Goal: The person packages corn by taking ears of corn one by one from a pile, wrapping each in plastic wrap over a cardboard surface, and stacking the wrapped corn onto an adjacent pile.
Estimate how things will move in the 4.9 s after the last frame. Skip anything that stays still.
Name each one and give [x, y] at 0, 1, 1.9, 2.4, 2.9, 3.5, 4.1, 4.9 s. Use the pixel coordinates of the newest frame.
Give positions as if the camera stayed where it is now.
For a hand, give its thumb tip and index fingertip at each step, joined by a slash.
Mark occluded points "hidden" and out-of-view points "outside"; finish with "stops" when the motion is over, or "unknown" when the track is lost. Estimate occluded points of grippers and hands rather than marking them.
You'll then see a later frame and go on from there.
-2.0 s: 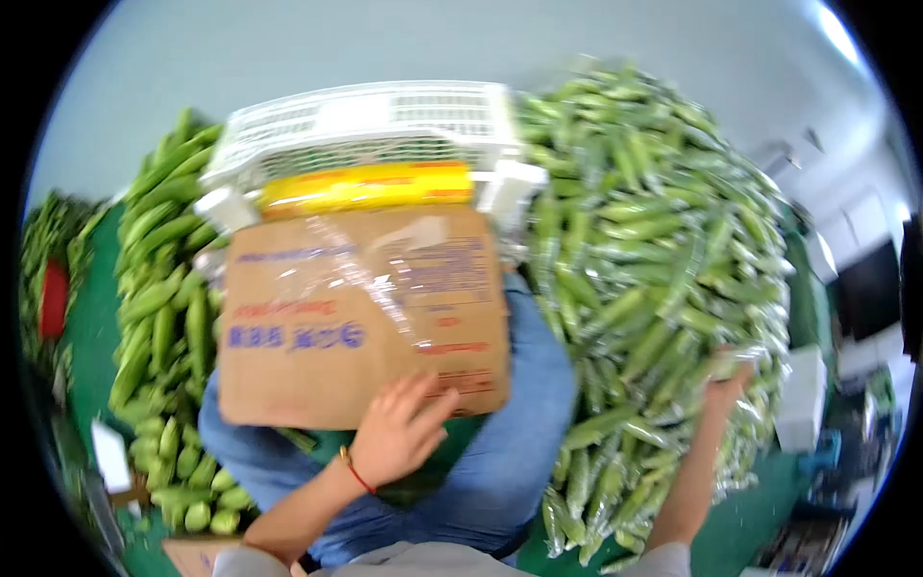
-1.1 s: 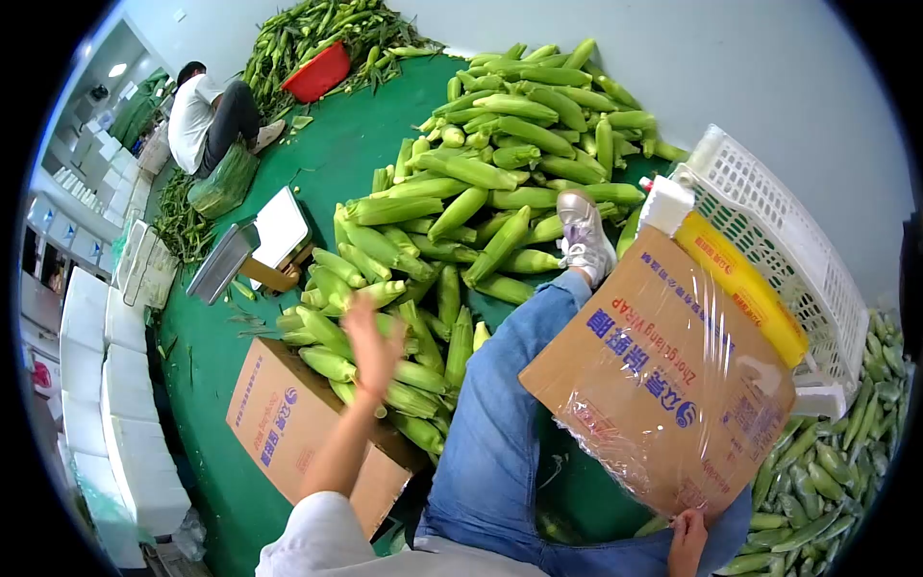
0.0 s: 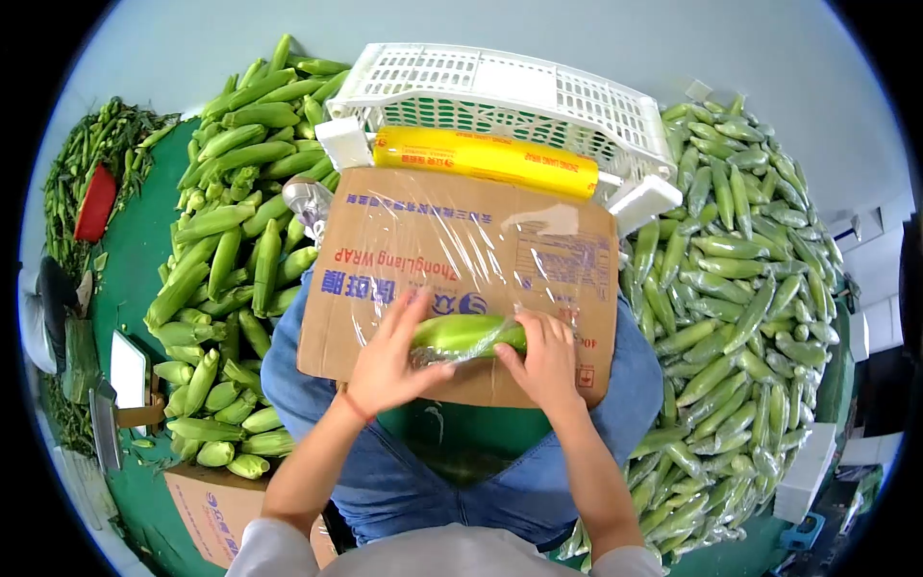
ear of corn: [467, 336] [448, 310] [474, 394] [711, 402] hidden hidden hidden hidden
clear plastic wrap sheet: [473, 267] [469, 230] [484, 230] [484, 230] [484, 230] [469, 270] [461, 288] [466, 285]
left hand: [441, 359]/[435, 315] [461, 271]/[468, 214] [396, 336]/[405, 326] [652, 466]/[682, 416] [413, 255]/[413, 231] [349, 365]/[345, 360] [197, 341]/[186, 347] [432, 359]/[474, 331]
right hand: [502, 344]/[520, 316] [472, 348]/[475, 301] [515, 428]/[529, 377] [710, 431]/[686, 400] [615, 311]/[621, 287] [523, 323]/[522, 308] [545, 396]/[546, 396] [575, 397]/[573, 395]

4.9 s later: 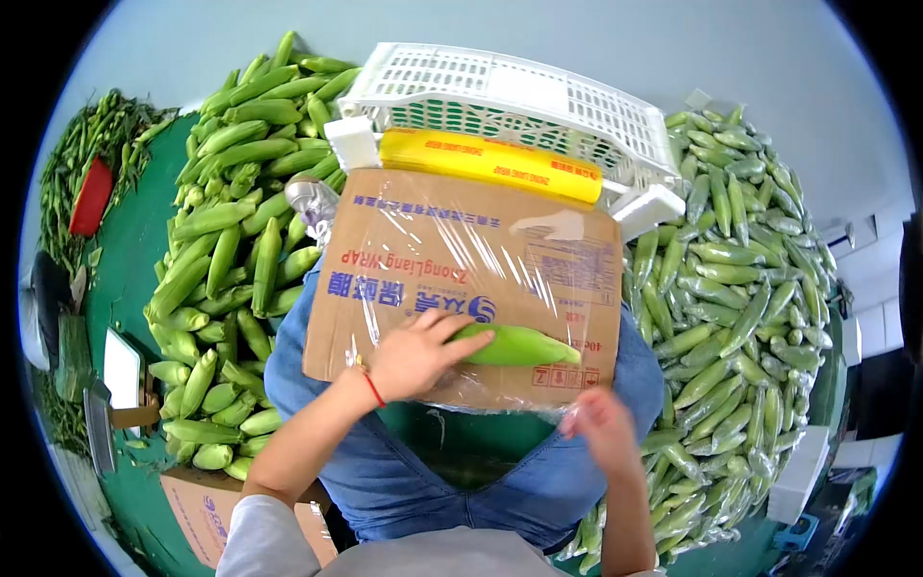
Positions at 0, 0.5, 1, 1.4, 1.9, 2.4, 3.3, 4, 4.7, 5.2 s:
ear of corn: [505, 345] [456, 326] [491, 334] [452, 382] [488, 406] [545, 431] hidden hidden hidden hidden
ear of corn: hidden hidden hidden hidden hidden hidden hidden hidden [428, 325] [467, 332]
clear plastic wrap sheet: [473, 288] [469, 260] [473, 264] [478, 252] [480, 233] [480, 233] [480, 233] [465, 289] [468, 282] [474, 263]
left hand: [443, 362]/[487, 334] [392, 309]/[384, 304] [471, 319]/[455, 263] [467, 268]/[472, 218] [468, 344]/[468, 290] [428, 397]/[445, 424] [421, 275]/[423, 240] [260, 320]/[255, 313] [368, 361]/[376, 315] [415, 382]/[405, 344]
right hand: [584, 399]/[582, 397] [500, 316]/[512, 304] [488, 338]/[501, 307] [478, 404]/[478, 361] [512, 394]/[460, 447] [646, 417]/[639, 400] [601, 314]/[608, 285] [555, 396]/[556, 399] [560, 401]/[562, 402] [504, 334]/[521, 311]

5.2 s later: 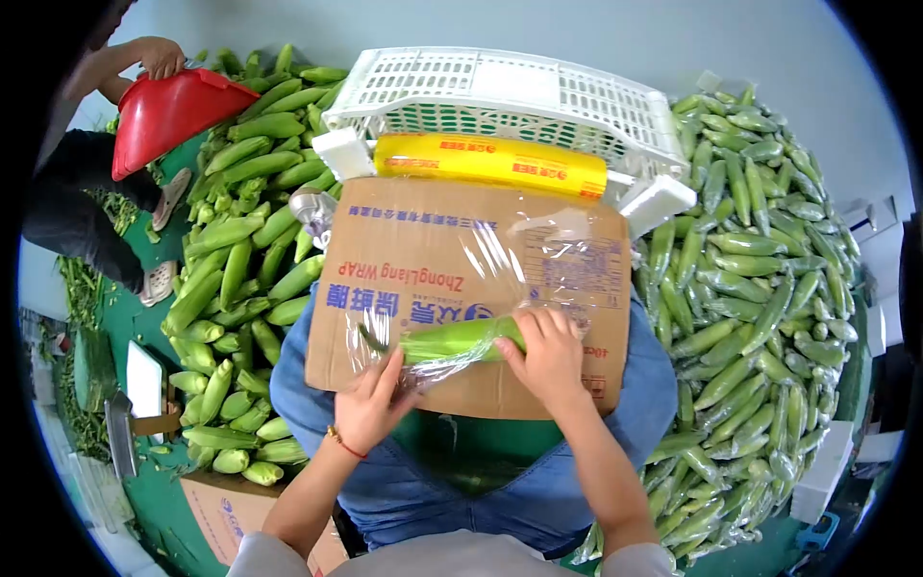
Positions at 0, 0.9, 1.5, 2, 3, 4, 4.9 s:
ear of corn: [461, 342] [469, 288] [490, 460] [469, 428] [841, 391] hidden hidden
clear plastic wrap sheet: [476, 267] [493, 234] [494, 237] [494, 237] [494, 237] [462, 291] [465, 283]
left hand: [411, 392]/[398, 355] [474, 263]/[480, 207] [460, 386]/[471, 348] [396, 377]/[415, 374] [478, 366]/[494, 330] [253, 362]/[239, 352] [353, 358]/[354, 322]
right hand: [499, 344]/[517, 319] [487, 317]/[492, 275] [495, 421]/[460, 444] [519, 464]/[525, 420] [825, 387]/[822, 384] [558, 401]/[561, 405] [550, 405]/[553, 403]

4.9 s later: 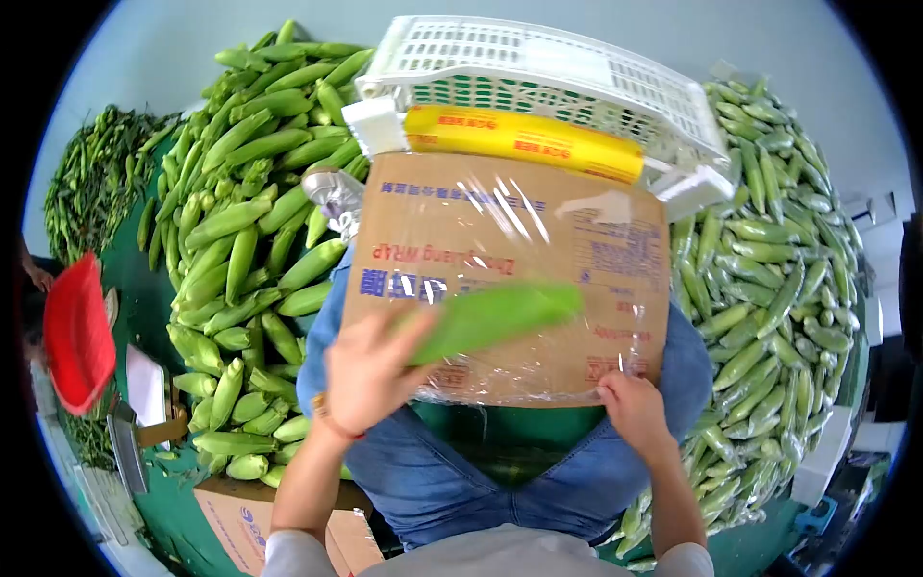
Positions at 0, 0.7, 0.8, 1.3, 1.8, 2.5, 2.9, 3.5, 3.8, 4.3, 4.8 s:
ear of corn: [483, 317] [522, 327] [519, 318] [542, 287] [523, 430] [555, 406] [744, 403] hidden hidden hidden hidden
clear plastic wrap sheet: [505, 267] [518, 242] [518, 241] [536, 223] [535, 212] [535, 212] [535, 212] [535, 212] [524, 203] [506, 273] [509, 281]
left hand: [409, 357]/[417, 317] [431, 313]/[434, 305] [476, 264]/[478, 262] [529, 252]/[525, 191] [536, 285]/[547, 237] [438, 350]/[457, 333] [682, 455]/[718, 405] [485, 299]/[489, 257] [439, 215]/[438, 209] [246, 339]/[223, 330] [193, 398]/[197, 372]
right hand: [603, 392]/[606, 389] [551, 322]/[569, 299] [548, 318]/[566, 298] [546, 316]/[560, 274] [551, 462]/[539, 429] [612, 427]/[642, 375] [753, 413]/[749, 374] [793, 314]/[792, 294] [599, 264]/[598, 257] [613, 381]/[612, 380] [608, 377]/[605, 378]

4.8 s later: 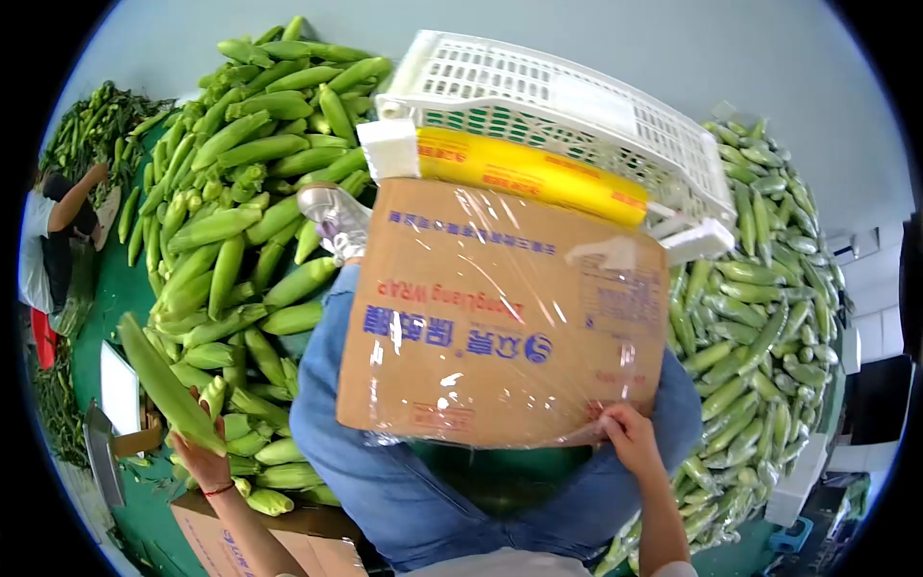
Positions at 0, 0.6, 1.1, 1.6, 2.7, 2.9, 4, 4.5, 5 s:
ear of corn: [169, 389] [554, 389] [531, 360] [559, 341] [528, 448] [555, 468] hidden hidden hidden
ear of corn: hidden hidden hidden hidden hidden hidden hidden [171, 394] [209, 360]
clear plastic wrap sheet: [508, 317] [527, 299] [522, 281] [544, 272] [551, 259] [551, 259] [542, 253] [505, 316] [499, 312]
left hand: [176, 423]/[179, 394] [534, 406]/[565, 367] [514, 313]/[510, 309] [544, 295]/[546, 237] [461, 380]/[464, 375] [452, 414]/[473, 410] [476, 265]/[472, 255] [309, 424]/[304, 419] [217, 356]/[207, 367]
right hand: [605, 419]/[602, 420] [602, 396]/[605, 380] [568, 351]/[576, 344] [562, 375]/[579, 337] [556, 492]/[557, 444] [619, 485]/[637, 450] [609, 334]/[612, 307] [610, 426]/[609, 428] [605, 424]/[605, 426]

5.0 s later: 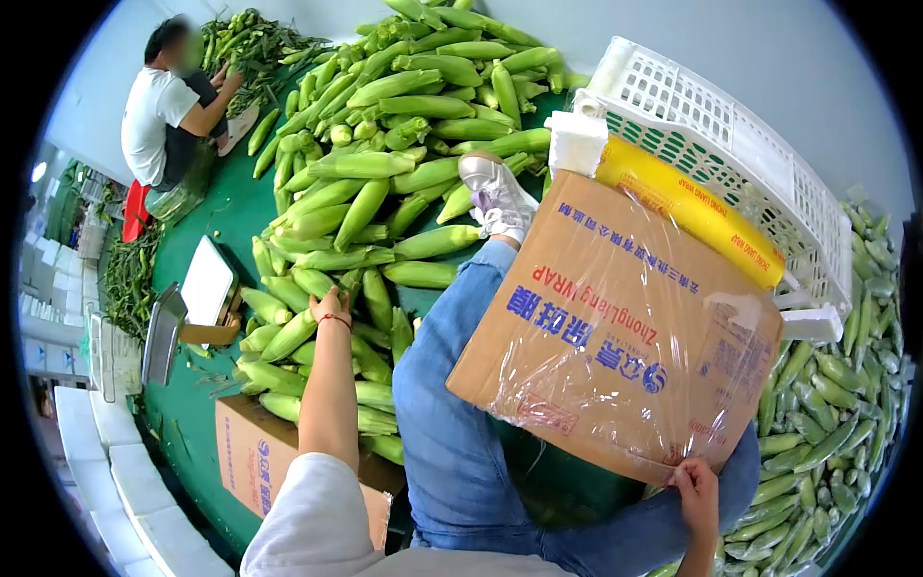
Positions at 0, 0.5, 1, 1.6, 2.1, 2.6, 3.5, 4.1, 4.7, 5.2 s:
ear of corn: [317, 286] [357, 304] [696, 445] [687, 402] [709, 414] [619, 475] [677, 514] [809, 524] hidden hidden
clear plastic wrap sheet: [623, 332] [629, 339] [652, 339] [661, 318] [661, 314] [657, 322] [680, 293] [680, 293] [680, 293] [630, 341]
left hand: [328, 284]/[313, 291] [345, 346]/[359, 340] [601, 424]/[652, 400] [619, 335]/[626, 330] [647, 403]/[653, 334] [661, 314]/[679, 267] [563, 433]/[572, 445] [717, 540]/[761, 514] [623, 313]/[639, 278] [510, 426]/[514, 420]
right hand: [679, 472]/[677, 473] [679, 476]/[677, 476] [688, 501]/[687, 502] [686, 391]/[694, 385] [662, 425]/[685, 401] [614, 493]/[626, 449] [705, 531]/[725, 499] [771, 521]/[767, 501] [757, 396]/[761, 383] [698, 468]/[697, 471]

